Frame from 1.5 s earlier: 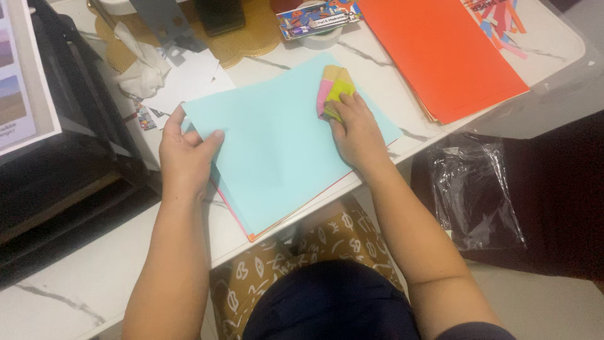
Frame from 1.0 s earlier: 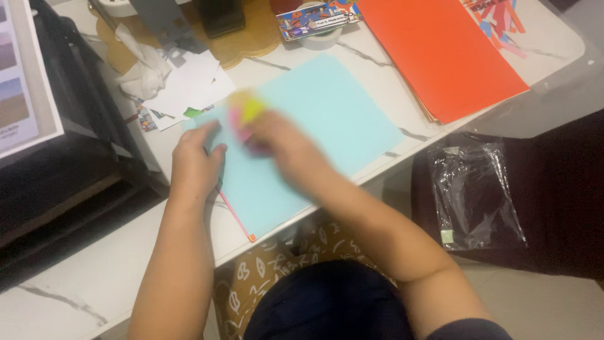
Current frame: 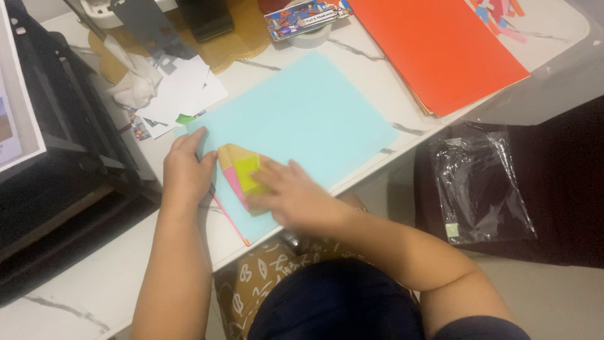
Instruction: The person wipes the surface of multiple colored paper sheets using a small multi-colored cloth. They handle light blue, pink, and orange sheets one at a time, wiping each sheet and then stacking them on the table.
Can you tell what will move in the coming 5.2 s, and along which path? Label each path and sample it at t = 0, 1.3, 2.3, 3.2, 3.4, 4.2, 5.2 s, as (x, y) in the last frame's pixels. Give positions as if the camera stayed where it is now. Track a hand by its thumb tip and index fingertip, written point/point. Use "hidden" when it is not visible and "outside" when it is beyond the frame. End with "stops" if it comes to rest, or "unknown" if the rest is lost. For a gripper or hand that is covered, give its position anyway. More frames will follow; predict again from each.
multi-colored plaid cloth: (243, 176) (361, 67) (367, 150) (367, 150) (367, 150) (367, 150) (294, 124)
light blue paper sheet: (288, 142) (261, 134) (298, 75) (440, 60) (444, 47) (454, 31) (415, 38)
light blue paper sheet: hidden hidden (294, 145) (294, 145) (294, 145) (294, 145) (275, 136)
left hand: (215, 153)/(202, 127) (195, 141)/(160, 103) (216, 138)/(158, 99) (238, 144)/(226, 119) (241, 146)/(226, 122) (257, 156)/(220, 120) (243, 151)/(211, 103)
right hand: (278, 208)/(246, 197) (382, 82)/(371, 59) (356, 107)/(364, 83) (505, 61)/(496, 57) (501, 50)/(497, 51) (410, 75)/(433, 40) (307, 155)/(309, 120)

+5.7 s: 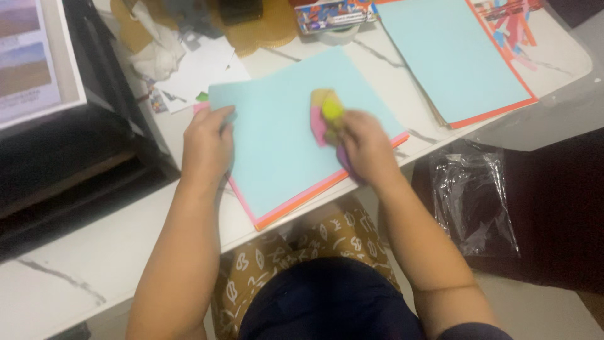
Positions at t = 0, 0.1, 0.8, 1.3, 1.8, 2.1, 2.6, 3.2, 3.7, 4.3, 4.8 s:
multi-colored plaid cloth: (329, 123) (321, 108) (324, 95) (255, 102) (248, 110) (246, 111) (355, 74) (290, 81) (260, 126) (406, 90) (323, 121)
light blue paper sheet: (294, 130) (292, 129) (295, 125) (311, 125) (315, 135) (311, 138) (304, 141) (299, 140) (304, 136) (283, 120) (238, 49)
left hand: (229, 129)/(229, 108) (230, 127)/(226, 100) (239, 149)/(224, 99) (248, 142)/(226, 95) (248, 141)/(228, 97) (250, 139)/(230, 95) (250, 139)/(231, 96) (251, 138)/(229, 94) (254, 137)/(230, 93) (241, 129)/(214, 76) (214, 110)/(156, 69)
right hand: (341, 133)/(340, 118) (336, 123)/(336, 106) (328, 115)/(328, 99) (261, 114)/(259, 96) (266, 128)/(259, 109) (256, 135)/(255, 109) (358, 88)/(349, 81) (305, 92)/(302, 94) (295, 144)/(283, 138) (420, 98)/(416, 83) (337, 125)/(330, 109)

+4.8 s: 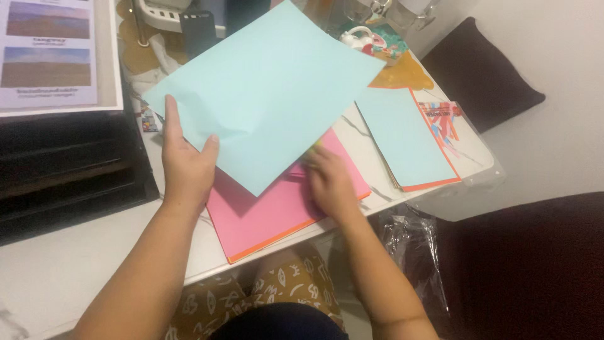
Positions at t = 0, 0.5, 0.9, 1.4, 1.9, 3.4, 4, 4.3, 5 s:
multi-colored plaid cloth: (306, 162) (296, 164) (289, 165) (289, 165) (289, 165) (272, 154) (293, 131) (218, 146) (245, 174)
light blue paper sheet: (266, 96) (272, 107) (343, 119) (398, 146) (409, 145) (403, 133) stops
pink paper sheet: (276, 203) (276, 203) (276, 203) (276, 203) (276, 203) (276, 203) (271, 175) (283, 176) (282, 174)
left hand: (216, 139)/(169, 94) (232, 150)/(192, 105) (257, 163)/(232, 105) (260, 163)/(241, 109) (257, 169)/(243, 116) (238, 176)/(205, 126) (211, 160)/(193, 114) (208, 162)/(206, 117) (216, 162)/(216, 141)
right hand: (313, 168)/(308, 155) (313, 159)/(301, 149) (369, 165)/(375, 151) (432, 175)/(439, 163) (423, 153)/(439, 134) (272, 179)/(281, 136) (292, 145)/(289, 132) (225, 175)/(217, 156) (259, 204)/(245, 192)

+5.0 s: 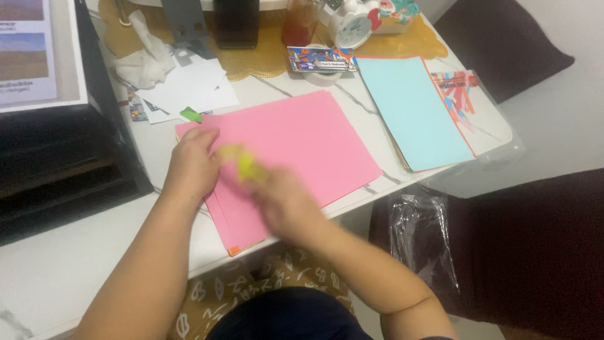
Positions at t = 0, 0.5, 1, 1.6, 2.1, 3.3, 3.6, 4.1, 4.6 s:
multi-colored plaid cloth: (245, 166) (347, 126) (263, 137) (351, 136) (313, 197) (298, 161) stops
pink paper sheet: (283, 165) (278, 168) (284, 167) (253, 126) (242, 130) (417, 136) (428, 120) (411, 114) (409, 117)
left hand: (217, 153)/(215, 131) (219, 155)/(214, 132) (220, 154)/(218, 131) (210, 136)/(180, 88) (213, 133)/(163, 79) (231, 157)/(226, 122) (230, 153)/(221, 120) (228, 154)/(221, 121) (222, 155)/(210, 124)
right hand: (262, 196)/(247, 184) (347, 141)/(344, 128) (274, 163)/(262, 150) (353, 142)/(352, 131) (300, 157)/(300, 137) (457, 168)/(461, 163) (453, 159)/(463, 154) (433, 152)/(449, 145) (432, 154)/(458, 149)

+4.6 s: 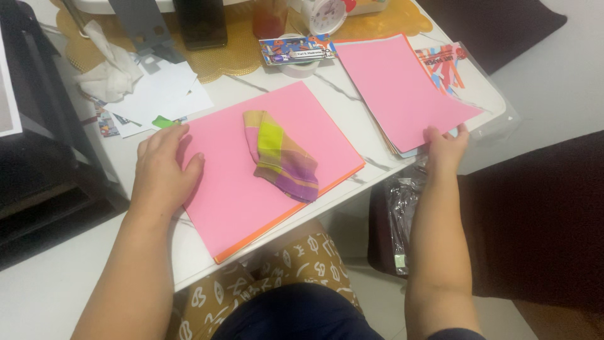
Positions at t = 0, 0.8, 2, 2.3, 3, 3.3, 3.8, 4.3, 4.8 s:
multi-colored plaid cloth: (279, 156) (263, 144) (182, 164) (233, 133) (191, 133) (248, 109) (239, 132) (303, 122) (313, 123)
pink paper sheet: (402, 93) (387, 98) stops
pink paper sheet: (257, 168) (257, 168) (254, 160) (252, 164) (256, 164) (256, 164) (254, 165) (246, 160) (255, 165)
left hand: (201, 158)/(185, 127) (214, 175)/(176, 128) (177, 160)/(180, 145) (177, 164)/(170, 132) (182, 163)/(171, 131) (182, 164)/(173, 132) (183, 161)/(174, 128) (200, 155)/(161, 103) (200, 169)/(205, 148)
right hand: (429, 131)/(458, 122) (262, 179)/(265, 133) (207, 194)/(192, 181) (249, 164)/(235, 155) (207, 158)/(200, 145) (261, 137)/(251, 126) (265, 162)/(250, 158) (308, 151)/(308, 132) (324, 143)/(324, 130)

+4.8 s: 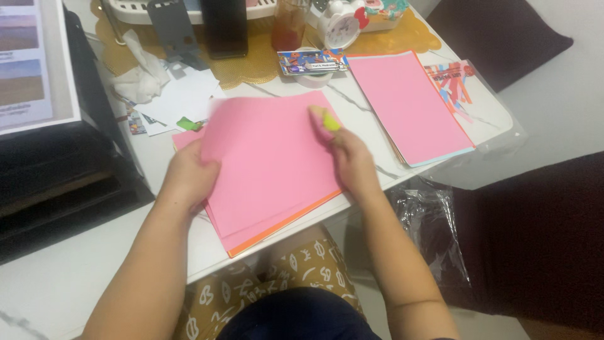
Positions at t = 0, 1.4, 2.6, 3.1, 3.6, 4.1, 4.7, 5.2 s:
multi-colored plaid cloth: (327, 125) hidden (291, 144) (291, 144) (268, 135) (266, 133) (268, 128) (208, 151)
pink paper sheet: (272, 161) (334, 139) (420, 100) (414, 100) (400, 102) stops
left hand: (219, 162)/(225, 144) (227, 153)/(230, 134) (231, 150)/(230, 134) (217, 149)/(210, 128) (222, 168)/(183, 122) (220, 167)/(190, 121) (193, 145)/(154, 102) (199, 149)/(193, 128)
right hand: (336, 145)/(337, 133) (399, 148)/(400, 139) (443, 135)/(462, 123) (442, 131)/(487, 123) (277, 165)/(289, 124) (269, 166)/(276, 136) (285, 157)/(281, 134) (220, 190)/(213, 164)

